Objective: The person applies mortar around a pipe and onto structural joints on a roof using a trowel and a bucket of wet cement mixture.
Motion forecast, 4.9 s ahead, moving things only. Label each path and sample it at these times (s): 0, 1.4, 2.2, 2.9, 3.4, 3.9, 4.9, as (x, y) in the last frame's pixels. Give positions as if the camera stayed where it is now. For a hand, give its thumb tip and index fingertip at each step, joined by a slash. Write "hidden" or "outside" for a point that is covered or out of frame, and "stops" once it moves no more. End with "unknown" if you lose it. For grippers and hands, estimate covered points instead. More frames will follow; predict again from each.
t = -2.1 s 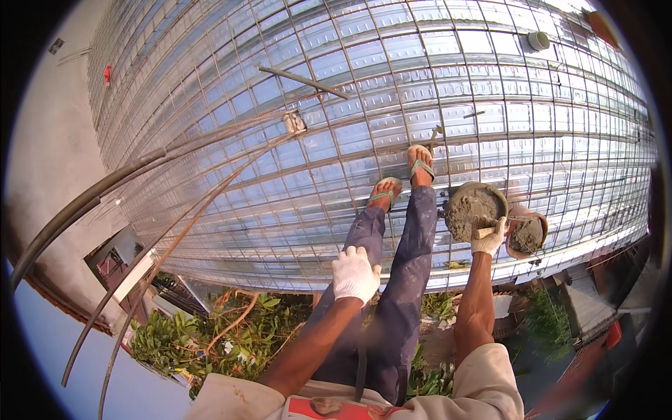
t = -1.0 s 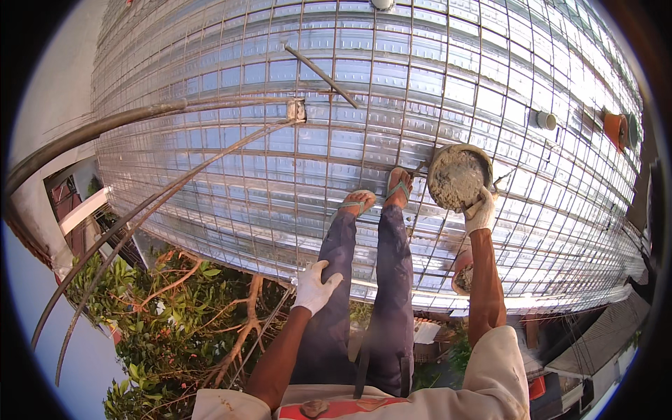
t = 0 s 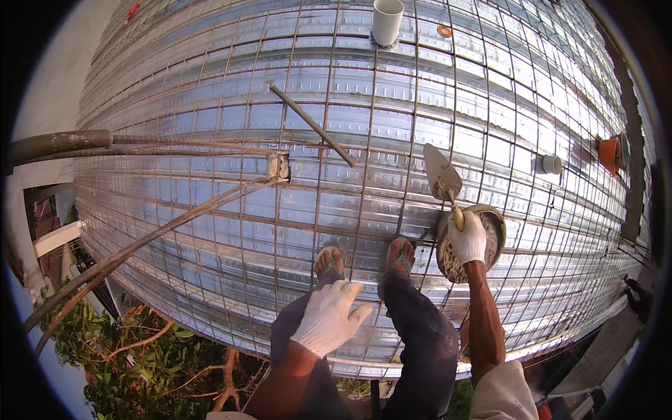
steel trowel with wooden handle: (444, 178) (470, 266) (471, 233) (316, 160) (304, 168) (302, 166) (300, 157)
left hand: (369, 307)/(360, 288) (352, 249)/(361, 222) (277, 220)/(257, 216) (289, 220)/(269, 214) stops
right hand: (454, 222)/(460, 220) (470, 277)/(468, 283) (474, 265)/(470, 267) (333, 176)/(341, 171) (323, 184)/(329, 177) (324, 178)/(329, 173) (323, 169)/(325, 164)

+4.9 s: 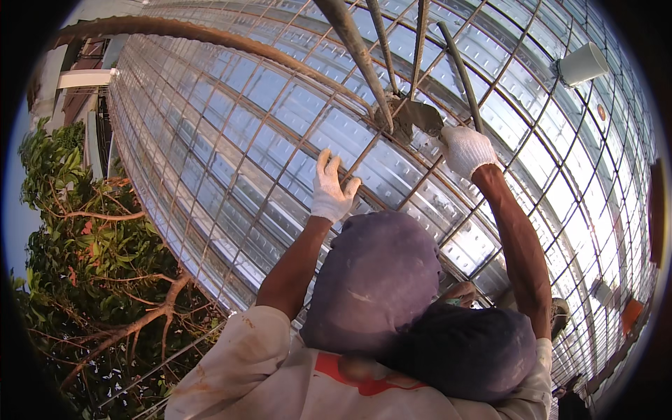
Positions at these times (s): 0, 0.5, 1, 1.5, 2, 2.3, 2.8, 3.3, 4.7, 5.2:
steel trowel with wooden handle: (424, 119) (419, 135) (440, 136) (417, 136) (421, 141) (420, 142) (571, 296) (531, 352) (498, 221) (443, 152)
left hand: (357, 181)/(336, 157) (358, 181)/(337, 158) (358, 181)/(338, 157) (358, 180)/(338, 156) (359, 180)/(339, 157) (357, 181)/(337, 158) (341, 169)/(324, 150) (343, 161)/(329, 142) (344, 182)/(339, 156) (343, 186)/(340, 158)
right hand: (444, 152)/(447, 147) (449, 160)/(452, 154) (471, 155)/(471, 152) (440, 134)/(444, 128) (451, 147)/(451, 144) (450, 161)/(453, 156) (554, 342)/(558, 339) (519, 375)/(520, 379) (521, 261)/(526, 263) (462, 163)/(470, 180)

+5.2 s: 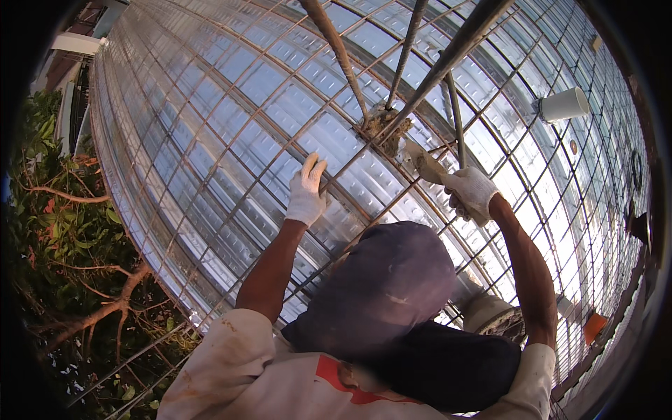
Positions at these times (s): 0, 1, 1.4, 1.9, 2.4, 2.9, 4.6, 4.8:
steel trowel with wooden handle: (427, 167) (413, 147) (403, 140) (404, 147) (411, 150) (401, 137) (490, 379) (492, 366)
left hand: (323, 189)/(325, 161) (323, 190)/(325, 161) (325, 192)/(323, 162) (323, 188)/(325, 162) (321, 187)/(324, 160) (323, 186)/(325, 159) (319, 163)/(320, 142) (321, 161)/(322, 139)
right hand: (444, 179)/(449, 195) (428, 164)/(431, 163) (411, 155)/(422, 161) (416, 156)/(419, 177) (417, 166)/(426, 179) (406, 156)/(417, 157) (484, 397)/(483, 404) (486, 378)/(486, 384)

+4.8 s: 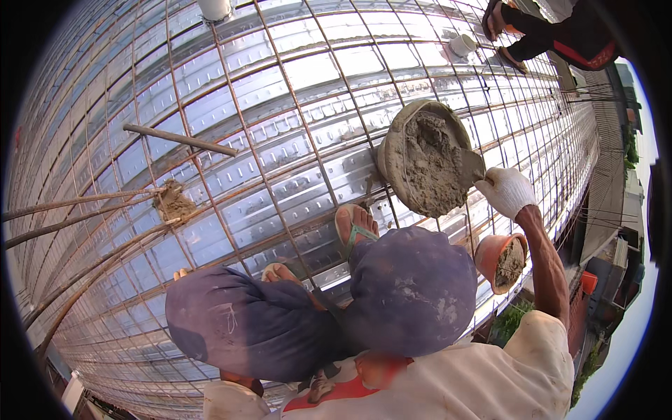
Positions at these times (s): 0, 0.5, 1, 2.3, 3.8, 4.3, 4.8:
steel trowel with wooden handle: (471, 169) (466, 161) hidden (175, 247) (168, 269) (179, 251) (171, 257)
left hand: (199, 260)/(179, 255) (208, 266)/(187, 261) (213, 276)/(187, 269) (215, 272)/(185, 268) (209, 276)/(184, 271) stops
right hand: (482, 184)/(492, 184) (485, 178)/(496, 179) (477, 162)/(479, 163) (190, 248)/(209, 244) (185, 265)/(196, 263) (193, 255)/(208, 247) (194, 266)/(194, 264)

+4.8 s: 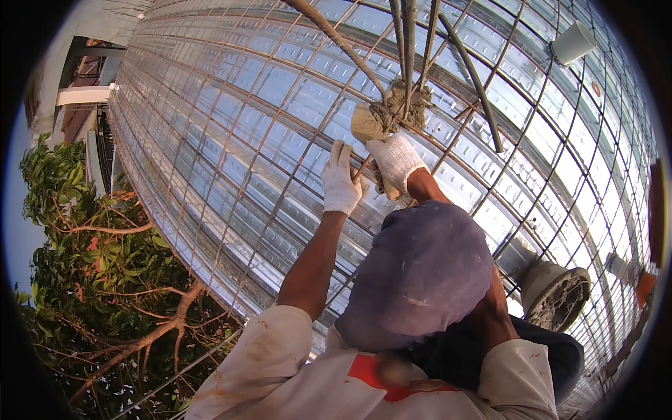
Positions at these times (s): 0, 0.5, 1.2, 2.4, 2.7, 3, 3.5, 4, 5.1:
steel trowel with wooden handle: (366, 126) (379, 132) (422, 148) (389, 137) (383, 132) (390, 142) (420, 166) (416, 150) (405, 142)
right hand: (376, 157)/(374, 155) (398, 156)/(403, 163) (441, 167)/(441, 178) (403, 149)/(392, 155) (402, 149)/(393, 157) (400, 162)/(390, 165) (440, 193)/(448, 188) (429, 179)/(441, 176) (407, 175)/(414, 176)

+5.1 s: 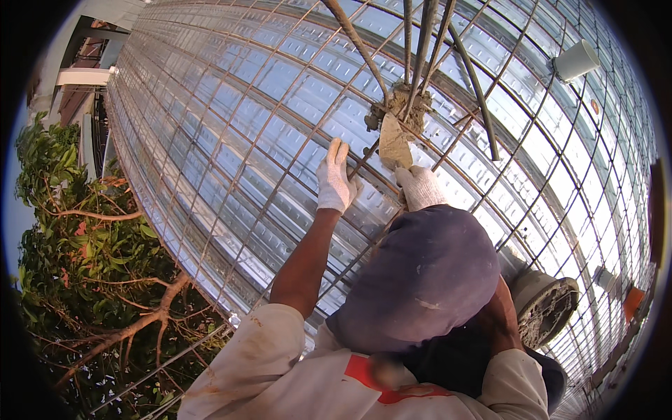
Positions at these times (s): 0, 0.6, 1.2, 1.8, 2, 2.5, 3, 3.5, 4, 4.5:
steel trowel with wooden handle: (394, 146) (432, 177) (479, 278) (460, 244) (479, 238) (552, 342) (543, 325) (525, 332) (526, 327) (529, 326)
left hand: (353, 175)/(343, 144) (343, 177)/(339, 146) (340, 177)/(331, 147) (341, 174)/(333, 145) (337, 171)/(328, 145) (312, 88)/(297, 68) (252, 11)/(301, 4) (247, 20)/(300, 24) (245, 31)/(313, 28) (246, 27)/(315, 37)
right hand: (395, 179)/(401, 180) (469, 199)/(474, 192) (489, 316)/(495, 314) (471, 283)/(478, 277) (487, 284)/(493, 277) (535, 371)/(535, 374) (531, 352)/(533, 352) (518, 348)/(515, 352) (529, 341)/(517, 345) (522, 356)/(520, 359)

